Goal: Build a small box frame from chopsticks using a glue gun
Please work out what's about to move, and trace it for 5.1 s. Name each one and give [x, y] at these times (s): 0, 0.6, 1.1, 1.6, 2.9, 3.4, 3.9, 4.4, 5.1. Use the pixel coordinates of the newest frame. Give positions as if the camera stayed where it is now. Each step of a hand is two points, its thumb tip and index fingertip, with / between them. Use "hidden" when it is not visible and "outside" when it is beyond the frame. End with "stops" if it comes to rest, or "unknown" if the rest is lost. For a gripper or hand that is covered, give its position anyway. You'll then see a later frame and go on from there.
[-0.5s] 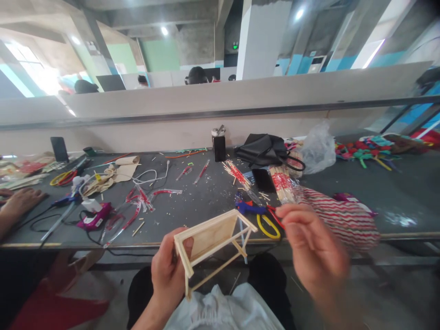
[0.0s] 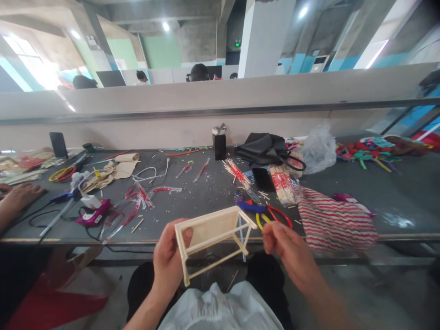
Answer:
wooden chopstick box frame: [214, 238] [218, 228] [223, 210] [232, 201] [223, 227] [207, 235] [220, 234] [202, 225] [197, 214]
left hand: [189, 231]/[190, 227] [192, 230]/[201, 224] [196, 209]/[197, 196] [195, 204]/[195, 198] [204, 227]/[206, 222] [209, 244]/[210, 240] [208, 247]/[209, 242] [207, 246]/[213, 236] [209, 237]/[217, 225]
right hand: [274, 223]/[266, 235] [248, 198]/[239, 215] [246, 194]/[244, 203] [259, 196]/[256, 201] [259, 226]/[258, 216] [209, 231]/[204, 231] [248, 219]/[242, 230] [214, 234]/[215, 237] [224, 220]/[225, 229]

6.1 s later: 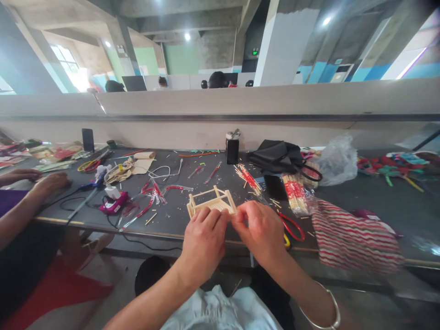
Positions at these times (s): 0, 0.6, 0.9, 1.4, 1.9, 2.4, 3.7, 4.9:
wooden chopstick box frame: [211, 204] [197, 206] [200, 205] [199, 206] [199, 208] [200, 213] [192, 204] [189, 206]
scissors with red and yellow handles: [287, 227] [287, 227] [279, 222] [277, 226] [283, 220] [269, 207] [223, 223] [234, 222]
left hand: [221, 225]/[230, 216] [207, 222]/[213, 213] [210, 221]/[217, 211] [211, 222]/[218, 213] [206, 223]/[211, 214] [205, 225]/[210, 217] [204, 216]/[210, 206] [201, 216]/[207, 210]
right hand: [240, 210]/[240, 219] [282, 218]/[279, 216] [283, 221]/[279, 212] [285, 234]/[279, 219] [290, 230]/[278, 212] [269, 218]/[268, 196] [244, 243]/[246, 221] [259, 241]/[261, 221]

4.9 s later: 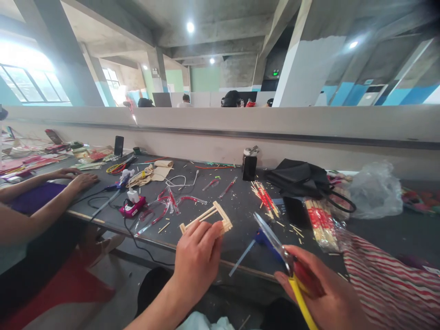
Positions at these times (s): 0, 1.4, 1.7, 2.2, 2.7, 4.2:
wooden chopstick box frame: [208, 221] [225, 229] [223, 221] [228, 232] [228, 236] [225, 228]
scissors with red and yellow handles: [289, 264] [315, 281] [304, 273] [302, 270] [308, 271] [327, 281]
left hand: [220, 234]/[225, 228] [200, 229]/[196, 222] [204, 248]/[192, 237] [212, 264]/[209, 256] [212, 270]/[221, 266] [202, 243]/[193, 232]
right hand: [280, 273]/[284, 250] [302, 292]/[307, 265] [293, 282]/[300, 256] [293, 280]/[300, 254] [305, 275]/[302, 253] [308, 280]/[318, 261]

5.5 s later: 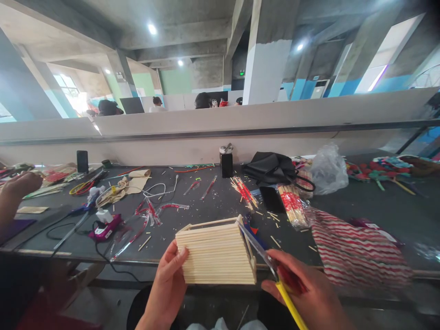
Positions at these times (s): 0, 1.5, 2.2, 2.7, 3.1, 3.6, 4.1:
wooden chopstick box frame: [216, 254] [209, 224] stops
scissors with red and yellow handles: [276, 271] [278, 243] stops
left hand: [186, 249]/[189, 232] [191, 212]/[193, 217] [191, 223]/[190, 218] stops
right hand: [264, 280]/[266, 255] [283, 246]/[279, 235] [195, 254]/[200, 224] [200, 243]/[208, 216] [216, 236]/[224, 215] [223, 212]/[227, 216] [244, 199]/[244, 209]

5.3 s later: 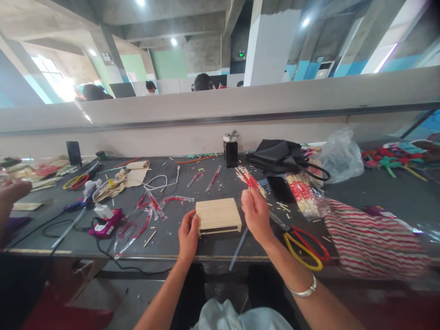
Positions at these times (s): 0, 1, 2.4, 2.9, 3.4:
black smartphone: [280, 189] [280, 189] [280, 189] [276, 182] [268, 184]
left hand: [196, 217]/[198, 212] [197, 216]/[198, 212] [195, 216]/[198, 214] [184, 199]/[182, 197] [187, 193]/[185, 191]
right hand: [244, 192]/[240, 203] [309, 231]/[313, 254] [311, 222]/[314, 211] [272, 188]/[284, 182] [267, 192]/[278, 185]

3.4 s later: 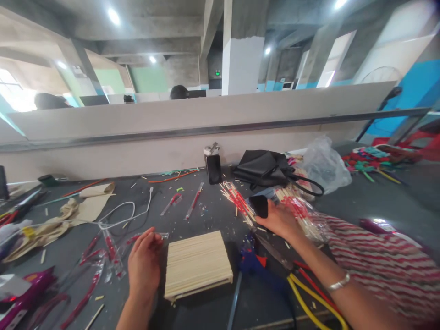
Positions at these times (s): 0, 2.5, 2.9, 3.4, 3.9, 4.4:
black smartphone: [259, 205] [266, 213] stops
left hand: [155, 234]/[154, 229] [162, 239]/[158, 234] [156, 234]/[157, 231] [161, 239]/[158, 234] unknown
right hand: [258, 216]/[269, 205] [273, 208]/[263, 207] [271, 209]/[263, 209] [272, 209]/[265, 211] [268, 244]/[262, 245] [233, 270]/[231, 241]

